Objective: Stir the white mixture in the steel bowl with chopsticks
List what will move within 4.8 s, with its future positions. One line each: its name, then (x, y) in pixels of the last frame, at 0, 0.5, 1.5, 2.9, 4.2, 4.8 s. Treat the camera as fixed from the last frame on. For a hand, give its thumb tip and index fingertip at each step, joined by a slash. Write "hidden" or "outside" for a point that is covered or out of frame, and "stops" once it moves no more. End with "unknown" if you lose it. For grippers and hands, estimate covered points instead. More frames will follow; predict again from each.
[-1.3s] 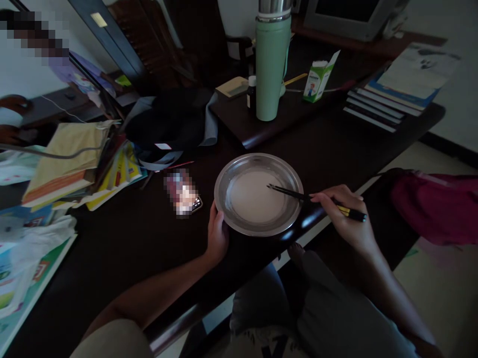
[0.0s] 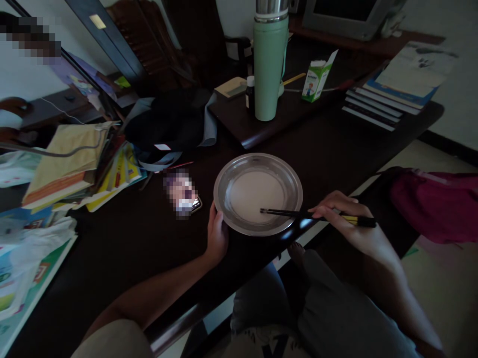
pair of black chopsticks: (317, 216) (290, 197) (288, 197) (324, 207) (294, 210) (326, 205)
right hand: (316, 206)/(311, 219) (293, 194)/(287, 202) (291, 193)/(285, 202) (322, 196)/(319, 209) (295, 202)/(291, 214) (325, 195)/(321, 206)

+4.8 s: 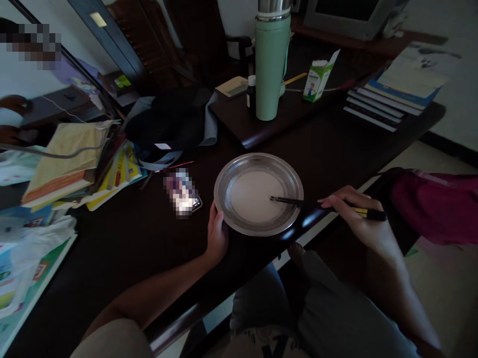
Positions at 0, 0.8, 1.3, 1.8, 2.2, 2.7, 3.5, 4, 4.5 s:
pair of black chopsticks: (326, 206) (311, 199) (298, 213) (315, 200) (303, 214) (316, 201) (298, 198) (303, 214) (308, 198)
right hand: (325, 196)/(321, 207) (313, 192)/(307, 202) (297, 205)/(295, 217) (318, 193)/(312, 203) (304, 206)/(299, 218) (317, 193)/(311, 204) (299, 194)/(293, 202) (305, 205)/(300, 217) (310, 192)/(304, 202)

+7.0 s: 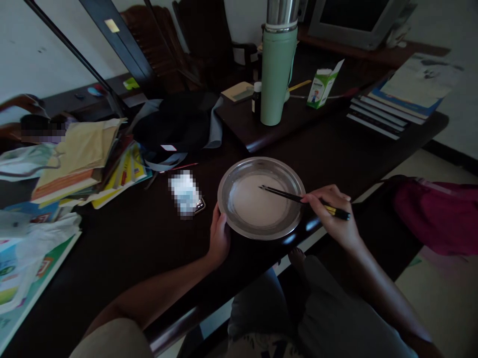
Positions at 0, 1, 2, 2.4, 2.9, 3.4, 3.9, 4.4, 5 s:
pair of black chopsticks: (304, 200) (310, 217) (286, 210) (313, 219) (307, 204) (287, 209) (317, 221) (298, 203) (288, 211)
right hand: (306, 194)/(300, 203) (313, 203)/(308, 220) (289, 207)/(282, 216) (317, 206)/(311, 222) (310, 197)/(303, 207) (290, 205)/(284, 215) (320, 210)/(314, 223) (301, 199)/(295, 208) (291, 203)/(286, 214)

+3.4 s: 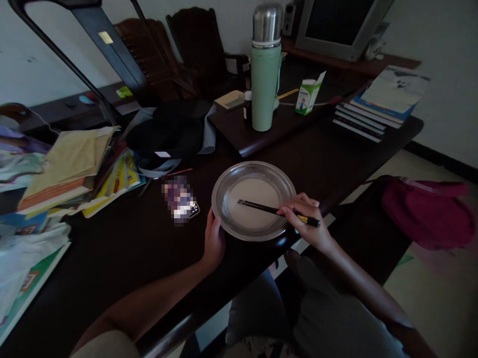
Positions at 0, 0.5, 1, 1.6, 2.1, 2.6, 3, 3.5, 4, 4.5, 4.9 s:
pair of black chopsticks: (279, 211) (307, 221) (289, 204) (280, 212) (316, 219) (290, 204) (299, 222) (301, 206) (285, 215) (318, 212) (282, 215)
right hand: (281, 206)/(277, 216) (309, 210)/(304, 222) (292, 200)/(286, 209) (282, 205)/(278, 216) (314, 208)/(310, 220) (291, 199)/(285, 209) (300, 214)/(296, 225) (303, 200)/(297, 210) (288, 209)/(283, 220) (317, 204)/(312, 213) (284, 209)/(280, 220)

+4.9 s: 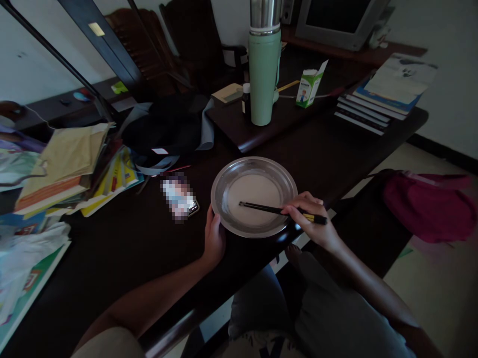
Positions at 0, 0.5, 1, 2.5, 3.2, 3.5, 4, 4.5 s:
pair of black chopsticks: (282, 211) (318, 207) (283, 201) (294, 215) (321, 212) (286, 213) (319, 205) (284, 200)
right hand: (284, 205)/(280, 216) (319, 199)/(313, 209) (285, 198)/(280, 207) (295, 208)/(292, 219) (319, 202)/(316, 214) (286, 206)/(283, 217) (319, 198)/(314, 208) (287, 196)/(281, 205)

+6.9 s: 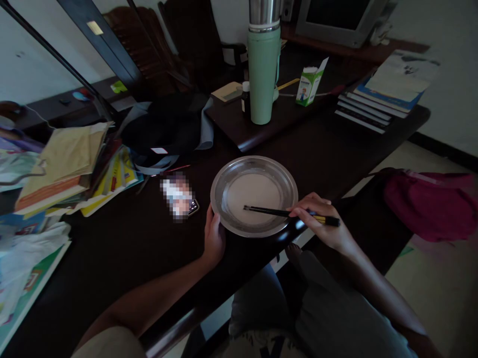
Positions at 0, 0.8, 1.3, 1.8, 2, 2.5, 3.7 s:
pair of black chopsticks: (291, 214) (313, 216) (298, 198) (292, 213) (283, 201) (312, 215) (279, 205)
right hand: (292, 208)/(288, 219) (311, 207)/(307, 219) (300, 191)/(294, 201) (292, 206)/(289, 217) (285, 195)/(280, 205) (311, 205)/(307, 218) (281, 200)/(276, 210)

